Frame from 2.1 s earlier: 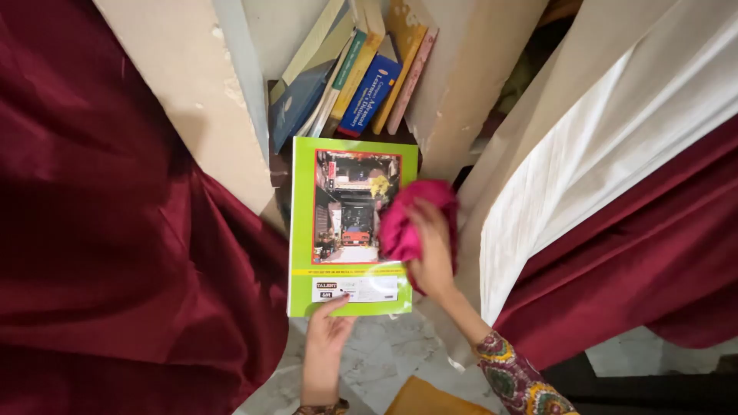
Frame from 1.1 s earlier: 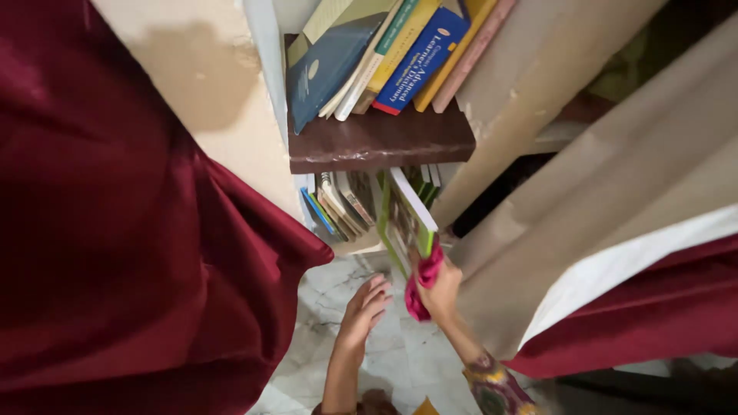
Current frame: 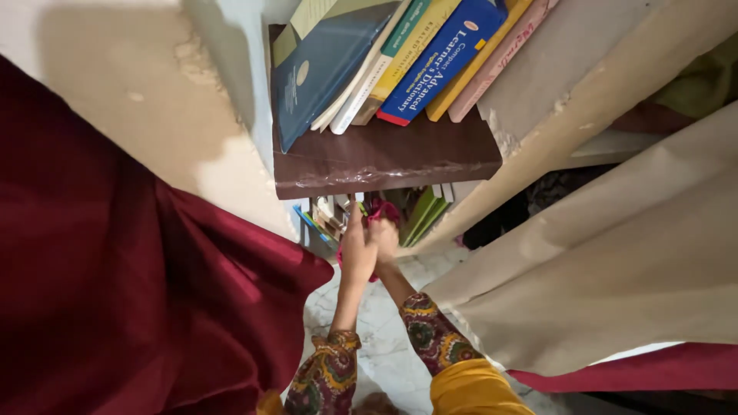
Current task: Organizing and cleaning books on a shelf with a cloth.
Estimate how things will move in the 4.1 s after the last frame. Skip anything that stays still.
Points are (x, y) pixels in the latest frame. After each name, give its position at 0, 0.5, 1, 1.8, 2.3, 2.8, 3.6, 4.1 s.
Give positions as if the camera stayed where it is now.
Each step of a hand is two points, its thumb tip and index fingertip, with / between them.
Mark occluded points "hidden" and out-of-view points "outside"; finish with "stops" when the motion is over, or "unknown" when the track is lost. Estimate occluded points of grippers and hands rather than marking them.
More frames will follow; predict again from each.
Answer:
pink satin cloth: (378, 219) (403, 227) (413, 228) (402, 235) (443, 314) (603, 392) (462, 196) (427, 253)
green and black notebook: (362, 210) (352, 221) (355, 222) (353, 218) (353, 218) hidden hidden hidden
green and black notebook: hidden hidden hidden (406, 200) (429, 288) (400, 336) (414, 265) (413, 261)
left hand: (375, 226)/(351, 195) (365, 229)/(339, 202) (361, 230)/(344, 210) (383, 261)/(370, 220) (433, 360)/(402, 309) (355, 401)/(356, 368) (369, 337)/(369, 303) (372, 338)/(370, 296)
right hand: (363, 226)/(371, 233) (386, 232)/(415, 200) (420, 230)/(420, 181) (397, 227)/(412, 194) (441, 279)/(468, 249) (622, 353)/(704, 300) (441, 193)/(410, 157) (361, 264)/(337, 218)

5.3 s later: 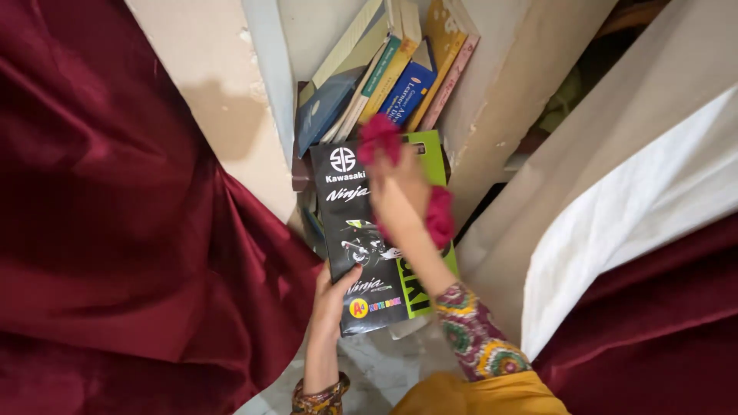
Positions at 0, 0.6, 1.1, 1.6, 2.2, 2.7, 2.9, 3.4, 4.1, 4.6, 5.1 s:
pink satin cloth: (401, 175) (419, 176) (417, 181) (365, 228) (432, 183) (365, 231) (417, 199) (362, 195) (443, 188) (362, 240) (378, 295)
left hand: (358, 268)/(355, 253) (359, 268)/(357, 253) (358, 268)/(355, 254) (340, 258)/(340, 247) (344, 261)/(350, 250) (336, 260)/(340, 249) (337, 261)/(343, 250) (334, 263)/(343, 252) (333, 258)/(345, 249) (320, 257)/(327, 252) (315, 262)/(342, 257)
right hand: (371, 171)/(380, 150) (395, 163)/(399, 146) (387, 177)/(386, 156) (327, 232)/(324, 211) (408, 160)/(414, 144) (338, 236)/(326, 210) (392, 200)/(381, 173) (329, 191)/(321, 165) (421, 166)/(425, 146) (322, 235)/(323, 214) (340, 294)/(343, 273)

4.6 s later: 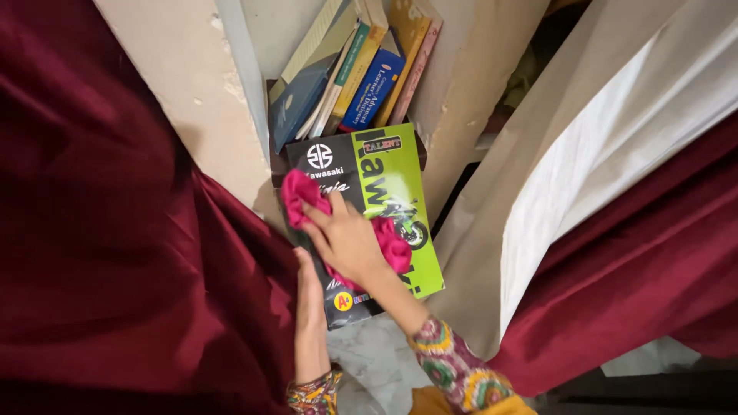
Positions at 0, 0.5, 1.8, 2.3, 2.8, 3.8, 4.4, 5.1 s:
pink satin cloth: (344, 228) (365, 279) (335, 187) (334, 236) (374, 273) (383, 166) (348, 193) (443, 146)
left hand: (305, 253)/(312, 248) (300, 258)/(326, 251) (310, 252)/(322, 242) (309, 253)/(312, 239) (317, 259)/(322, 246) (316, 257)/(327, 248) (355, 263)/(334, 238) (337, 270)/(320, 248)
right hand: (304, 227)/(303, 207) (328, 282)/(329, 262) (298, 190)/(288, 163) (300, 241)/(296, 223) (343, 287)/(339, 266) (350, 160)/(350, 142) (312, 211)/(336, 164) (427, 174)/(417, 139)

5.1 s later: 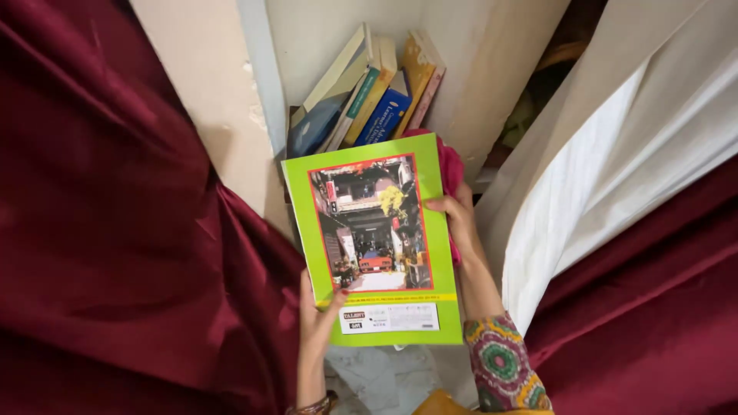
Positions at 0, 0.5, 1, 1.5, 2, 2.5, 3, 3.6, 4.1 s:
pink satin cloth: (450, 179) (412, 196) (350, 218) (376, 283) (418, 216) (368, 194) (369, 270) (431, 235) (383, 187)
green and black notebook: (374, 240) (363, 241) (362, 243) (362, 240) (361, 244) (363, 244) (361, 238) (358, 240) (360, 244)
left hand: (343, 290)/(329, 268) (332, 276)/(321, 258) (308, 280)/(312, 266) stops
right hand: (434, 203)/(427, 171) (376, 186)/(400, 156) (304, 227)/(299, 197) (331, 301)/(322, 267) (382, 219)/(376, 190) (330, 196)/(321, 170) (325, 283)/(314, 258) (404, 242)/(394, 217) (349, 190)/(335, 162)

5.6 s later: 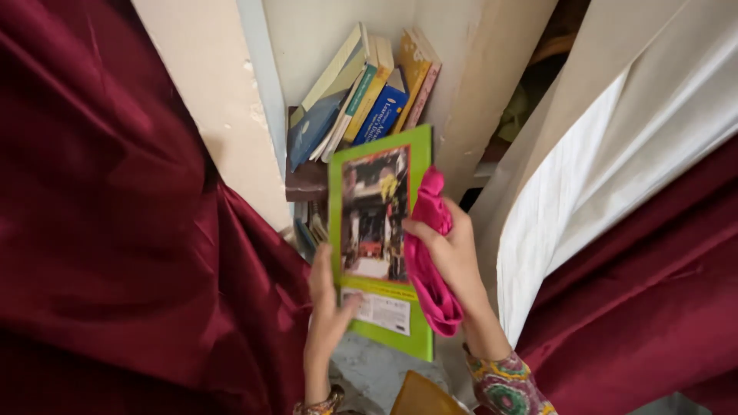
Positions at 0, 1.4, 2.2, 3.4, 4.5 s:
pink satin cloth: (431, 254) (383, 148) (397, 316) (377, 269) (372, 273)
green and black notebook: (381, 240) (348, 252) (367, 267) (346, 245) (342, 254)
left hand: (359, 292)/(325, 247) (339, 307)/(333, 277) (355, 327)/(363, 310) (358, 248)/(346, 237) (350, 259)/(348, 268)
right hand: (405, 224)/(410, 209) (370, 164)/(367, 138) (385, 305)/(386, 280) (357, 272)/(360, 259) (365, 274)/(375, 262)

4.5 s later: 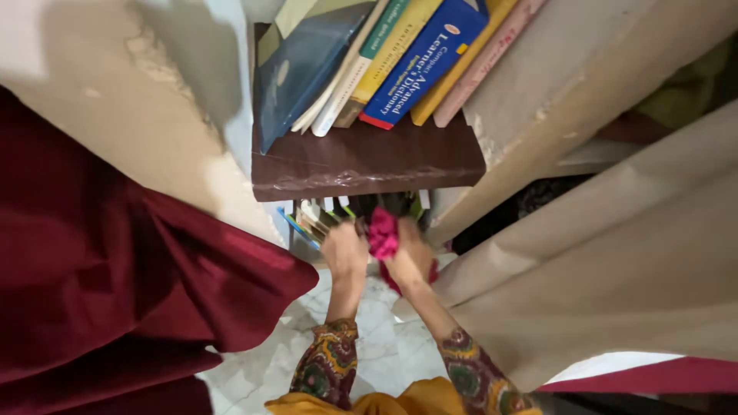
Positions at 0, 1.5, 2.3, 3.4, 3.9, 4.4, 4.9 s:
pink satin cloth: (387, 240) outside (406, 190) (460, 187) (352, 283) (439, 274) (360, 200)
green and black notebook: hidden (409, 309) (387, 267) (387, 268) (384, 258) (378, 267) (382, 265)
left hand: (360, 220)/(356, 229) (331, 379)/(324, 322) (331, 322)/(333, 291) (321, 315)/(330, 294) (313, 309)/(322, 283) (310, 314)/(326, 291) (309, 314)/(326, 290)
right hand: (379, 240)/(393, 225) outside (392, 211)/(380, 157) (447, 201)/(457, 142) (339, 326)/(315, 270) (428, 301)/(418, 253) (353, 229)/(314, 178)

